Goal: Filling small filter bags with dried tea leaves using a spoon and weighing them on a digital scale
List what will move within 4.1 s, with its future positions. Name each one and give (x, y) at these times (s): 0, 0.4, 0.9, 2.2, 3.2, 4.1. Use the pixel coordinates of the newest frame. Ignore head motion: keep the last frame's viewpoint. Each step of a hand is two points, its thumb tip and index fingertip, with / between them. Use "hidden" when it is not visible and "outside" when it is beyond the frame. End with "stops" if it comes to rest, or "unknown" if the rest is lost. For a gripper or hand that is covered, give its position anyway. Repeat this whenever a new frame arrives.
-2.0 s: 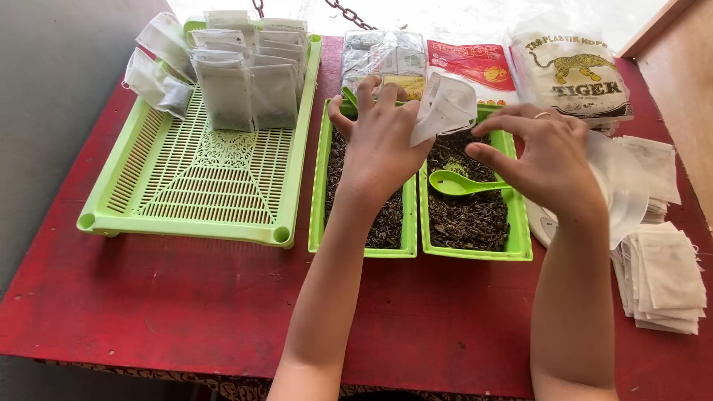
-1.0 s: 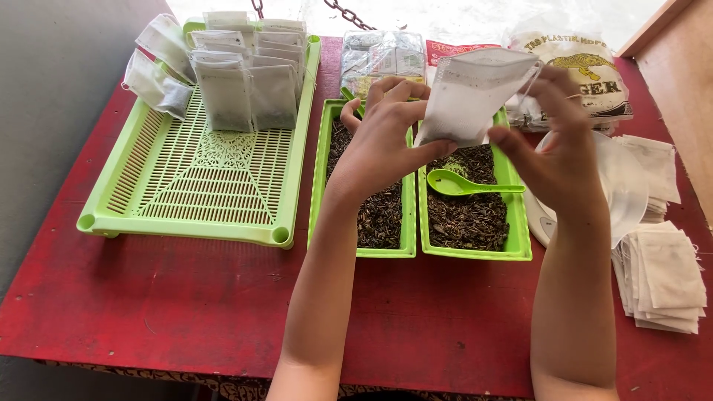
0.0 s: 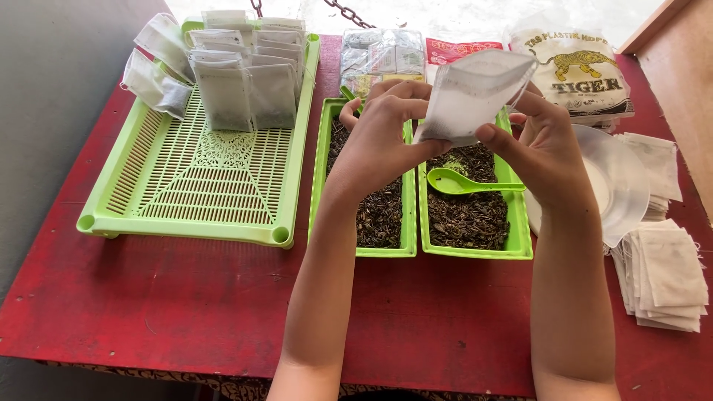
white filter bag with tea: (474, 97) (478, 111) (464, 109) (436, 119) (621, 140) (594, 131)
left hand: (452, 147)/(451, 128) (471, 131)/(468, 125) (448, 128)/(433, 128) (408, 118)/(408, 118) (593, 126)/(592, 128) (546, 108)/(554, 113)
right hand: (480, 130)/(477, 100) (482, 134)/(495, 127) (464, 124)/(468, 126) (466, 124)/(470, 119) (652, 152)/(661, 153) (638, 141)/(638, 137)

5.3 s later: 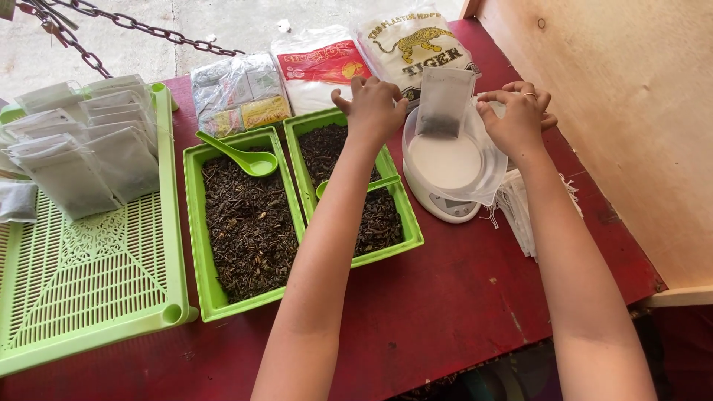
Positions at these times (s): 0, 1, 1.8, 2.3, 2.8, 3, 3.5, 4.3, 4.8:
white filter bag with tea: (444, 104) (440, 105) (120, 140) outside outside outside outside stops
left hand: (403, 104)/(400, 104) (417, 100)/(412, 102) (90, 156)/(81, 163) outside outside outside outside (261, 83)/(260, 88) (497, 106)/(483, 108)
right hand: (482, 108)/(482, 104) (471, 90)/(475, 88) (152, 110)/(146, 107) outside outside outside outside (304, 68)/(299, 67) (531, 101)/(530, 101)

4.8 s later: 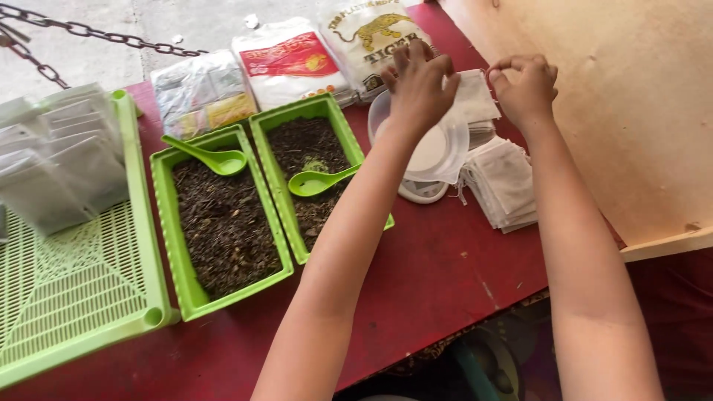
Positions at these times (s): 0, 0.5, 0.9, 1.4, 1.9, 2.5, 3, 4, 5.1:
white drawstring filter bag: (472, 96) (467, 95) (473, 80) (350, 90) (202, 130) (227, 130) (244, 166) (245, 166) (225, 165)
left hand: (460, 80)/(447, 83) (479, 92)/(454, 104) (466, 85)/(447, 92) (317, 50)/(348, 71) (187, 121)/(203, 150) (199, 137)/(201, 137) (215, 168)/(218, 173) (231, 168)/(202, 140) (213, 164)/(201, 164)
right hand: (493, 73)/(491, 73) (484, 100)/(489, 106) (495, 77)/(497, 76) (354, 65)/(360, 59) (215, 123)/(220, 120) (255, 126)/(261, 122) (251, 167)/(241, 151) (238, 160)/(244, 156) (237, 173)/(220, 160)

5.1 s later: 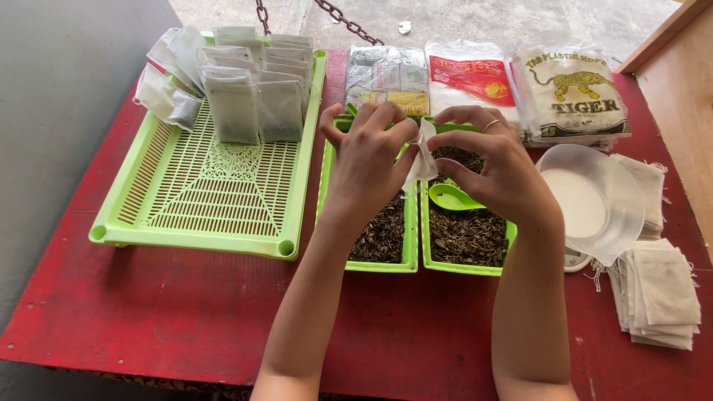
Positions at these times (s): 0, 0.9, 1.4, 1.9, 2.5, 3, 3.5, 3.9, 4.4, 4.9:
white drawstring filter bag: (421, 154) (428, 144) (428, 153) (437, 158) (429, 159) (428, 156) (446, 139) (440, 146) (430, 160) (411, 151)
left hand: (411, 148)/(407, 145) (426, 151)/(416, 136) (418, 150)/(408, 149) (418, 142)/(421, 143) (427, 151)/(413, 146) (434, 156)/(423, 134) (449, 192)/(425, 99) (409, 178)/(412, 157) (434, 181)/(429, 169) (396, 173)/(393, 155)
right hand: (435, 166)/(429, 149) (431, 157)/(438, 151) (442, 155)/(452, 152) (458, 146)/(462, 139) (444, 147)/(453, 143) (444, 148)/(443, 140) (467, 129)/(471, 125) (476, 138)/(483, 127) (454, 155)/(455, 147) (505, 216)/(511, 197)

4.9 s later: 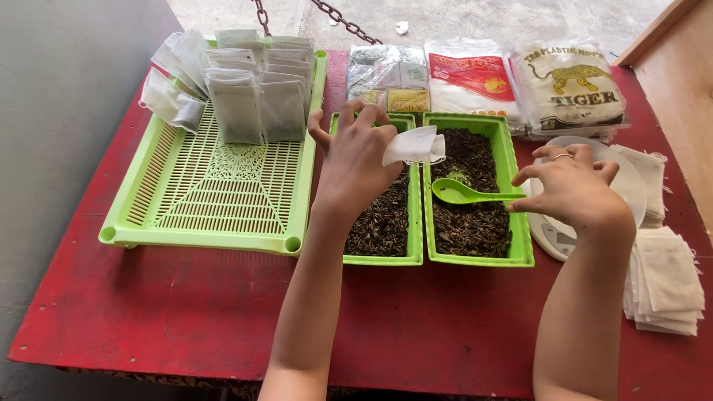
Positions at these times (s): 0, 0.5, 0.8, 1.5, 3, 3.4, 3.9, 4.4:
green plastic spoon: (467, 194) (464, 190) (457, 166) (453, 173) (466, 179) (464, 172) (472, 187) (466, 166)
left hand: (399, 168)/(395, 150) (403, 171)/(397, 149) (395, 163)/(395, 144) (389, 164)/(392, 140) (385, 157)/(390, 144) stops
right hand: (507, 209)/(512, 190) (510, 197)/(517, 188) (496, 153)/(493, 148) (468, 148)/(478, 146) (473, 176)/(480, 176) (476, 173)/(475, 169) (482, 185)/(480, 183) (472, 162)/(474, 157)

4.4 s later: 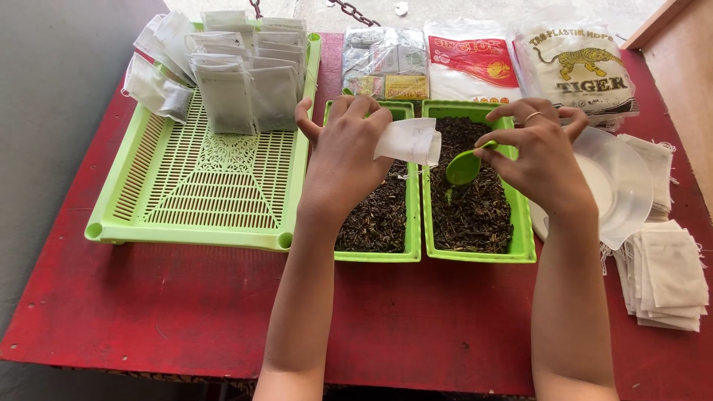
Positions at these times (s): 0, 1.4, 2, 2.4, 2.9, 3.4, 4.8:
white drawstring filter bag: (408, 141) (412, 145) (411, 146) (411, 144) (413, 153) (426, 147) (406, 120)
green plastic spoon: (469, 163) (457, 159) (461, 188) (480, 164) (505, 132) (500, 127) (464, 187)
left hand: (384, 151)/(388, 137) (385, 157)/(390, 137) (384, 158)/(392, 136) (387, 156)/(392, 143) (385, 166)/(390, 159) (410, 163)/(402, 162) (402, 148)/(385, 131)
right hand: (474, 155)/(476, 149) (467, 152)/(468, 144) (463, 170)/(468, 171) (502, 131)/(511, 146) (561, 95)/(560, 94) (558, 96)/(557, 98) (480, 161)/(481, 162)

